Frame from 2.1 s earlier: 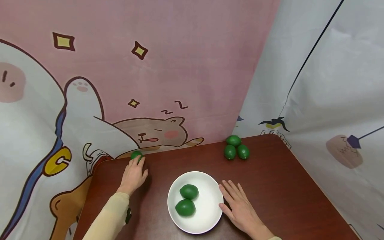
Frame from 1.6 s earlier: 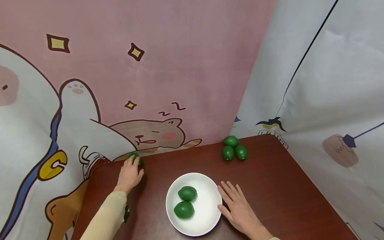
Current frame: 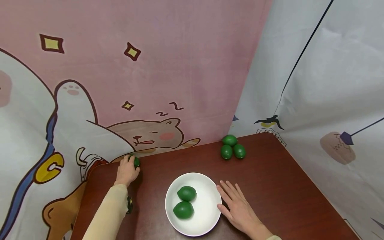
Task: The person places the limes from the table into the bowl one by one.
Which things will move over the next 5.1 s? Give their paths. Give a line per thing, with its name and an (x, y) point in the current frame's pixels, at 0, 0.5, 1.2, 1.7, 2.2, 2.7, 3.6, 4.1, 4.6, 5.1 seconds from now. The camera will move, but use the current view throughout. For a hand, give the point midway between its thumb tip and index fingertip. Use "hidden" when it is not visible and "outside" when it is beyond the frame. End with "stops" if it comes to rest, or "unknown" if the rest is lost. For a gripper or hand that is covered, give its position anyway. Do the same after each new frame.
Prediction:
green lime: (133, 161) (136, 165) (136, 168) (138, 171) (140, 174) (142, 177) (145, 182) (147, 184) (150, 184) (154, 180)
left hand: (140, 162) (142, 164) (141, 168) (144, 171) (146, 174) (149, 178) (153, 181) (155, 183) (158, 182) (162, 179)

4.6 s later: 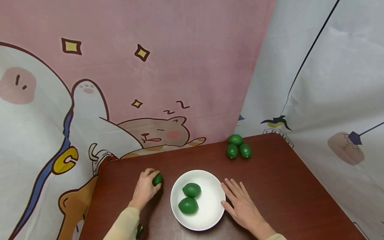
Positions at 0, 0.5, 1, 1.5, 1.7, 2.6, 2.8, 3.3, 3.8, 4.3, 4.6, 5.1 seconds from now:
green lime: (157, 179) (160, 176) (165, 173) (172, 174) (174, 175) (181, 183) (182, 185) (182, 189) (183, 192) (188, 192) stops
left hand: (164, 178) (168, 175) (174, 173) (180, 174) (182, 175) (190, 183) (191, 186) (191, 191) (190, 192) (188, 191) (186, 192) (183, 195)

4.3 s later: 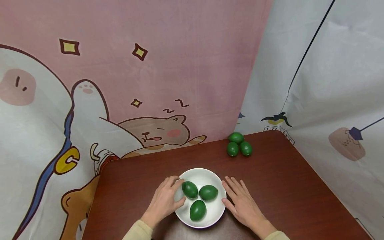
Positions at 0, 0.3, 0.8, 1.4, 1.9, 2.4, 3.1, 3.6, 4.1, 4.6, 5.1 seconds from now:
left hand: (188, 190) (186, 190) (184, 194) (181, 198) stops
right hand: (226, 191) (226, 191) (226, 191) (226, 191) (226, 191) (227, 191) (230, 187) (235, 180) (236, 173) (239, 166) (238, 157)

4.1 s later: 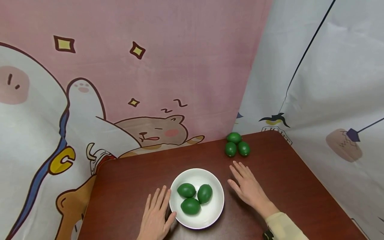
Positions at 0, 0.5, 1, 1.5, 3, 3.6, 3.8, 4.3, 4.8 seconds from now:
green lime: (230, 149) (230, 149) (230, 149) (230, 149) (229, 150) (230, 152) (230, 152) (230, 155) (230, 158)
right hand: (234, 174) (237, 166) (236, 158) (234, 152) (231, 150) (232, 153) (232, 153) (232, 155) (232, 158)

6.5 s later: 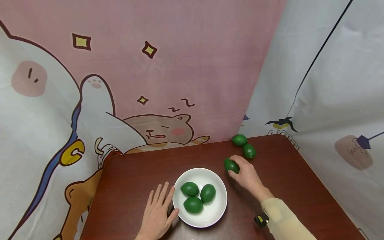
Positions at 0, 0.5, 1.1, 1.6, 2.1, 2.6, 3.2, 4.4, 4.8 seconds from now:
green lime: (232, 167) (230, 171) (226, 174) (220, 175) (216, 178) (211, 179) (208, 181) (204, 180) (203, 182)
right hand: (234, 165) (232, 170) (228, 173) (223, 175) (217, 178) (213, 180) (210, 182) (205, 179) (206, 179)

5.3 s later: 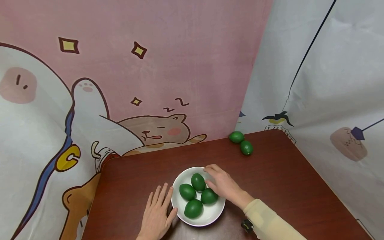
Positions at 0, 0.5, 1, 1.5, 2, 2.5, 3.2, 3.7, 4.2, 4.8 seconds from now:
right hand: (208, 176) (217, 170) (228, 163) (236, 160) (241, 156) (245, 153) (249, 150) stops

